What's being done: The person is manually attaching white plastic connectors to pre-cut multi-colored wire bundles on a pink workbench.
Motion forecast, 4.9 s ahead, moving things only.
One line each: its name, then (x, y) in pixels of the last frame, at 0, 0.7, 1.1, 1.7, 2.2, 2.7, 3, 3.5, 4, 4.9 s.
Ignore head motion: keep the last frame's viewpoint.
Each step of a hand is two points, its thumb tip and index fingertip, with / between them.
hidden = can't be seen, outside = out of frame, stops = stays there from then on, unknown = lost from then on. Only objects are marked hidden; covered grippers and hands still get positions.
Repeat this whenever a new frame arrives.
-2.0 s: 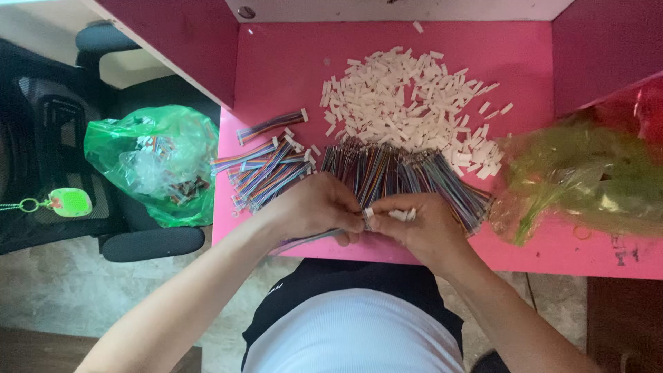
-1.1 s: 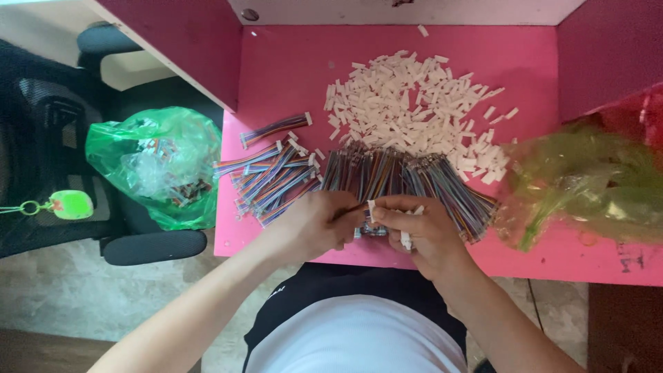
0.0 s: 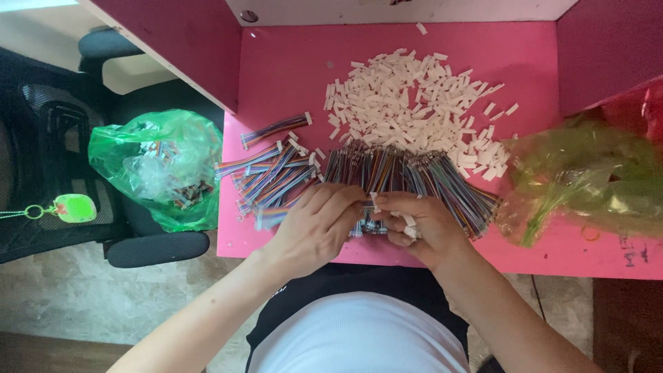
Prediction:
multi-colored wire bundle: (311, 212) (311, 208) (312, 207) (311, 207) (312, 206) (326, 207) (328, 207) (289, 186) hidden hidden
handful of white connectors: (410, 227) (409, 223) (411, 223) (413, 223) (413, 224) (409, 225) (404, 222) (434, 200) (388, 243) (385, 245)
left hand: (350, 228)/(359, 208) (359, 221)/(360, 206) (357, 225)/(362, 208) (354, 224)/(360, 208) (352, 225)/(363, 206) (360, 207)/(354, 196) (358, 208)/(353, 210) (314, 176)/(298, 161) (347, 231)/(332, 236) (364, 237)/(357, 230)
right hand: (385, 200)/(381, 202) (386, 197)/(382, 199) (386, 195)/(382, 197) (385, 196)/(382, 198) (387, 194)/(383, 198) (383, 202)/(378, 200) (378, 203)/(372, 199) (445, 156)/(417, 180) (365, 220)/(367, 232) (366, 215)/(366, 234)

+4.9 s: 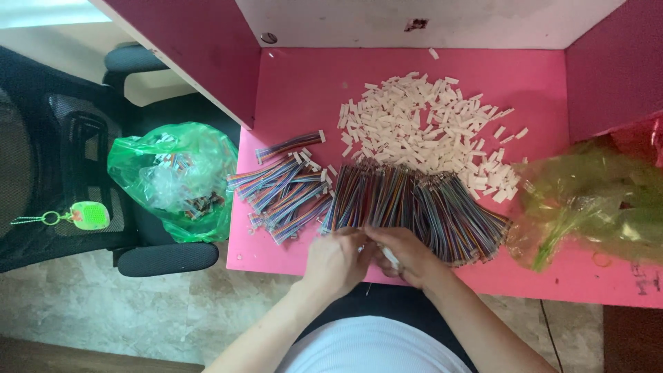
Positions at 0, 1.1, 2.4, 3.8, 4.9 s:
multi-colored wire bundle: (365, 240) (359, 261) (356, 266) (341, 263) (327, 252)
handful of white connectors: (391, 257) (429, 244) (421, 255) (412, 262) (424, 251)
left hand: (370, 249)/(364, 242) (393, 224)/(396, 230) (383, 226)/(390, 234) (376, 238)/(386, 243) (375, 242)/(373, 250)
right hand: (372, 228)/(372, 246) (402, 202)/(403, 226) (400, 205)/(380, 209) (394, 240)/(375, 231) (399, 228)/(386, 227)

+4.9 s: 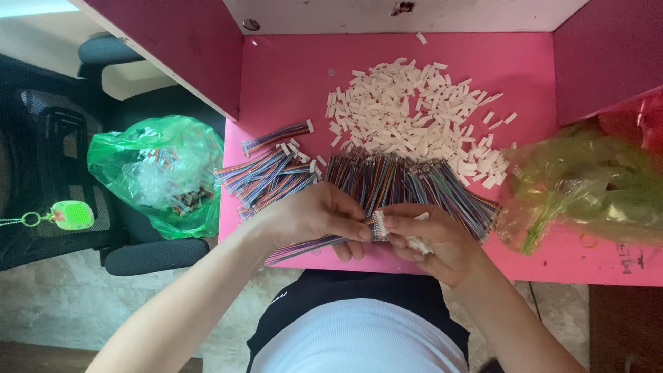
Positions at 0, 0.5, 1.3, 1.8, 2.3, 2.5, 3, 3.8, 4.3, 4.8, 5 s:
multi-colored wire bundle: (316, 245) (318, 244) (339, 220) (343, 217) (291, 204) (292, 212) stops
multi-colored wire bundle: hidden hidden hidden hidden hidden hidden (387, 197) (355, 243) (348, 251) (338, 260) (343, 251)
handful of white connectors: (418, 242) (417, 244) (410, 216) (403, 232) (434, 220) (417, 247) (423, 269) (434, 226) (421, 232) (407, 237) (400, 239)
white plastic connector: (380, 223) (379, 226) (377, 213) (372, 212) hidden hidden hidden hidden hidden hidden hidden
white plastic connector: hidden hidden hidden hidden hidden hidden hidden hidden hidden (384, 223) (383, 209)
left hand: (368, 234)/(367, 242) (367, 234)/(364, 242) (369, 225)/(362, 238) (363, 222)/(354, 222) (341, 219)/(338, 192) (353, 243)/(352, 236) (373, 244)/(371, 218) (386, 207)/(389, 213) (380, 209)/(388, 217) (375, 233)/(385, 238) (375, 220)/(386, 225)
right hand: (393, 220)/(380, 219) (387, 225)/(379, 221) (381, 218)/(376, 206) (378, 212)/(373, 208) (436, 180)/(413, 197) (395, 210)/(386, 230) (396, 239)/(405, 253) (413, 184)/(407, 208) (398, 192)/(400, 212) (394, 212)/(379, 198) (390, 206)/(380, 208)

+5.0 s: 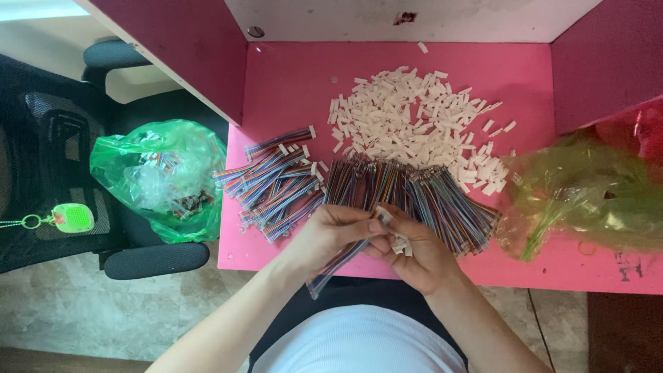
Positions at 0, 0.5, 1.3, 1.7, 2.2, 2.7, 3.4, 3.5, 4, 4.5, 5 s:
multi-colored wire bundle: (345, 256) (336, 265) (320, 249) (323, 249) (320, 246) (323, 247) (324, 250) (323, 247) (326, 248) (329, 245) (334, 253)
handful of white connectors: (401, 245) (400, 249) (425, 252) (424, 253) (424, 250) (426, 258) (427, 261) (428, 257) (424, 257) (430, 253) (420, 255)
white plastic connector: (383, 214) (382, 233) (384, 229) (385, 231) (382, 229) (384, 234) (384, 234) (383, 231) (384, 229) (383, 219) (382, 214)
left hand: (376, 225)/(387, 230) (373, 245)/(381, 250) (366, 241)/(366, 248) (368, 242)/(368, 251) (370, 237)/(366, 246) (373, 243)/(369, 251) (374, 244)/(371, 251) (372, 239)/(370, 246) (374, 240)/(373, 247) (374, 229)/(376, 236) (377, 226)/(383, 231)
right hand: (391, 212)/(381, 213) (386, 216)/(382, 212) (398, 229)/(381, 227) (398, 229)/(383, 227) (394, 229)/(383, 225) (396, 232)/(384, 229) (394, 234)/(383, 230) (394, 232)/(382, 226) (397, 229)/(384, 225) (409, 222)/(394, 219) (400, 223)/(391, 227)

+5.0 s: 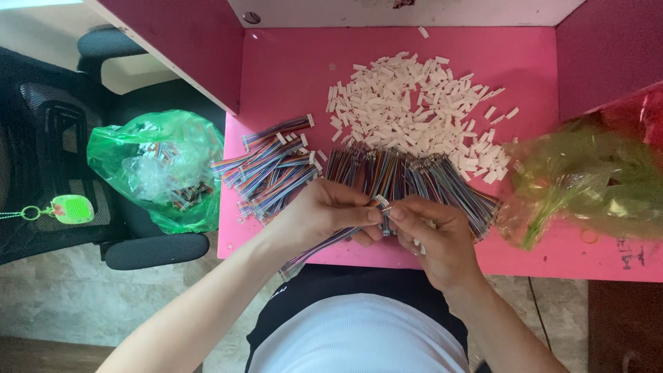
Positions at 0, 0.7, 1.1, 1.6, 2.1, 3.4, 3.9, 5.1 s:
multi-colored wire bundle: (331, 240) (337, 240) (332, 244) (327, 240) (325, 238) (327, 241) (349, 215) (348, 214)
handful of white connectors: (420, 243) (419, 242) (430, 244) (433, 247) (431, 246) (413, 222) (420, 243) (416, 241)
white plastic connector: (381, 202) (383, 202) (390, 216) (391, 224) (389, 222) (381, 218) (387, 210) (380, 212)
left hand: (376, 213)/(382, 219) (376, 213)/(380, 217) (377, 236)/(375, 243) (376, 235)/(373, 243) (375, 233)/(371, 241) (371, 226)/(360, 241) (368, 220)/(357, 226) (366, 217)/(354, 215)
right hand: (399, 211)/(390, 215) (396, 207)/(391, 216) (401, 221)/(383, 202) (404, 225)/(392, 217) (401, 223)/(390, 216) (384, 225)/(379, 214) (393, 213)/(387, 207) (388, 216)/(383, 209)

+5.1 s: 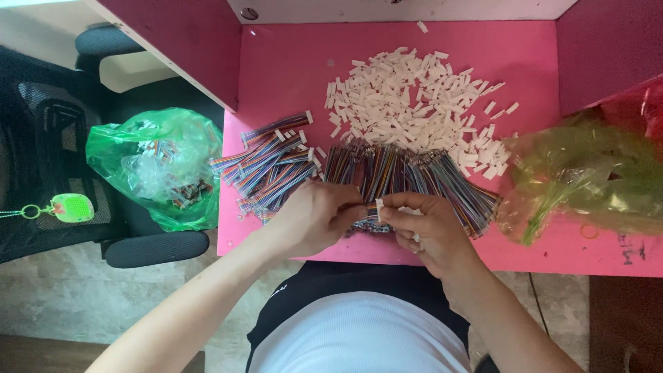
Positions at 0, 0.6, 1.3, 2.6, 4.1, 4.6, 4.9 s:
multi-colored wire bundle: (347, 212) (344, 209) (291, 193) hidden hidden hidden hidden
multi-colored wire bundle: hidden hidden hidden (346, 192) (341, 251) (335, 246) (332, 240)
handful of white connectors: (415, 238) (407, 238) (394, 237) hidden (404, 234) (407, 236) (414, 243)
left hand: (364, 214)/(353, 213) (357, 213)/(351, 209) (337, 220)/(314, 201) (327, 140)/(343, 140) (376, 228)/(386, 234) (373, 221)/(382, 225) (372, 219)/(383, 222)
right hand: (387, 214)/(382, 207) (380, 210)/(375, 204) (378, 209)/(368, 215) (364, 240)/(378, 258) (389, 201)/(381, 197) (390, 204)/(380, 200) (388, 220)/(369, 211)

